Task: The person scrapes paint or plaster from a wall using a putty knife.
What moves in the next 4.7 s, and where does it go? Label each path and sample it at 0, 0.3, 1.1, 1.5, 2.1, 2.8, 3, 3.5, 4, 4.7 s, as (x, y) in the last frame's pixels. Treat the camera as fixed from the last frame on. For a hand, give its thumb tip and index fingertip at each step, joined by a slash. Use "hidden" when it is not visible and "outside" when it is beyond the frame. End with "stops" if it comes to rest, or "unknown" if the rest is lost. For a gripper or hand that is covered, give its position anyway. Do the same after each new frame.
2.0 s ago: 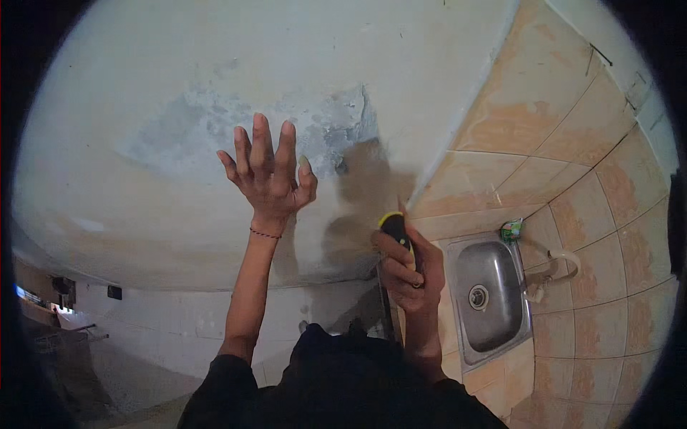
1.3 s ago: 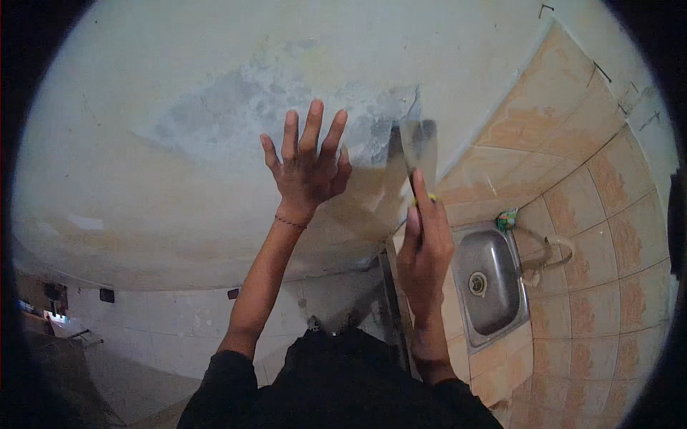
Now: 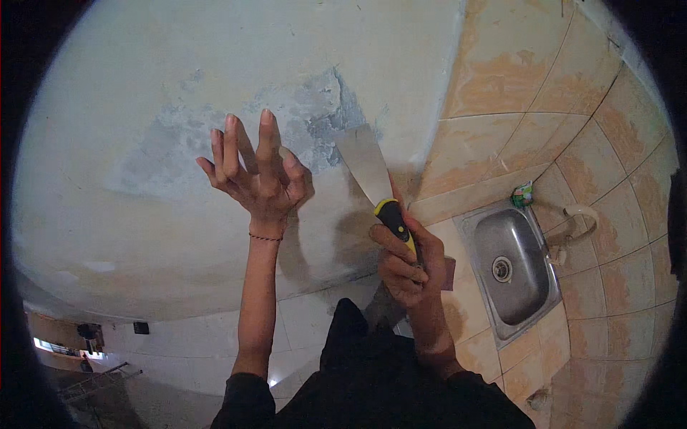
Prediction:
putty knife with black and yellow handle: (383, 199) (391, 198) (386, 191) (385, 193) (384, 192) (400, 196) (382, 196) (374, 188) (375, 190) (378, 180)
right hand: (408, 212)/(383, 181) (414, 210)/(390, 180) (410, 203)/(387, 172) (409, 204)/(387, 178) (411, 202)/(386, 171) (418, 210)/(400, 170) (379, 222)/(379, 182) (374, 210)/(370, 178) (379, 211)/(370, 176) (383, 204)/(373, 171)

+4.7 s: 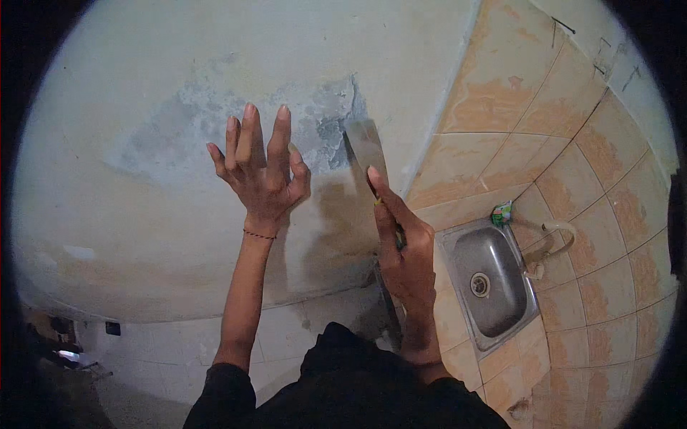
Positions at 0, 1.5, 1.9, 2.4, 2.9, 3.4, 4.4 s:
putty knife with black and yellow handle: (378, 184) (382, 185) (374, 202) (375, 197) (382, 196) (387, 200) (397, 205)
right hand: (382, 206)/(374, 177) (384, 214)/(381, 177) (381, 224)/(376, 183) (400, 209)/(381, 173) (405, 208)/(384, 174) (410, 211)/(387, 179) (393, 224)/(399, 187)

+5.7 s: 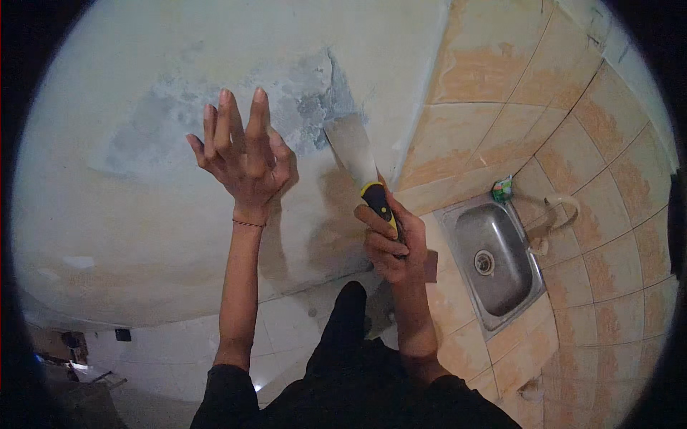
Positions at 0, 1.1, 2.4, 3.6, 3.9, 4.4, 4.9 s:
putty knife with black and yellow handle: (369, 181) (372, 181) (376, 180) (378, 175) (376, 194) (363, 196) (368, 195)
right hand: (392, 193)/(374, 170) (397, 193)/(376, 164) (398, 193)/(378, 168) (399, 187)/(395, 191) (403, 204)/(377, 179) (368, 212)/(362, 180) (371, 215)/(367, 180)

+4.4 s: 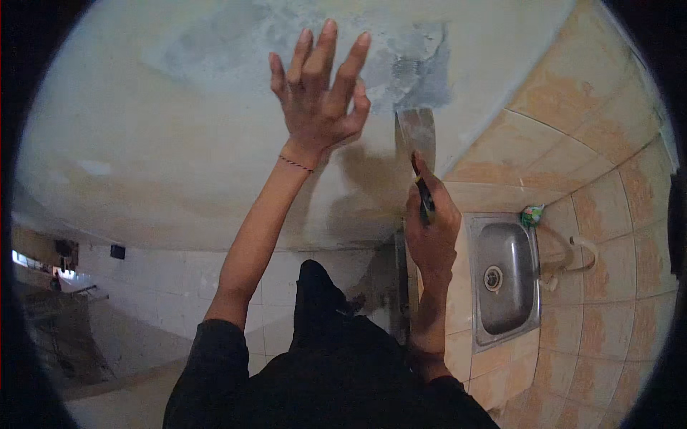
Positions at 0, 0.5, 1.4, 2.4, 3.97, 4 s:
putty knife with black and yellow handle: (420, 172) (427, 172) (440, 157) (443, 159) (435, 162) (433, 160)
left hand: (357, 83)/(367, 39) (360, 87)/(372, 45) (357, 88)/(369, 46) (353, 89)/(361, 44) (355, 89)/(355, 44) (355, 90)/(354, 45)
right hand: (420, 189)/(424, 156) (423, 192)/(430, 158) (463, 178)/(456, 139) (464, 179)/(453, 140) (456, 178)/(444, 141) (456, 179)/(444, 142)

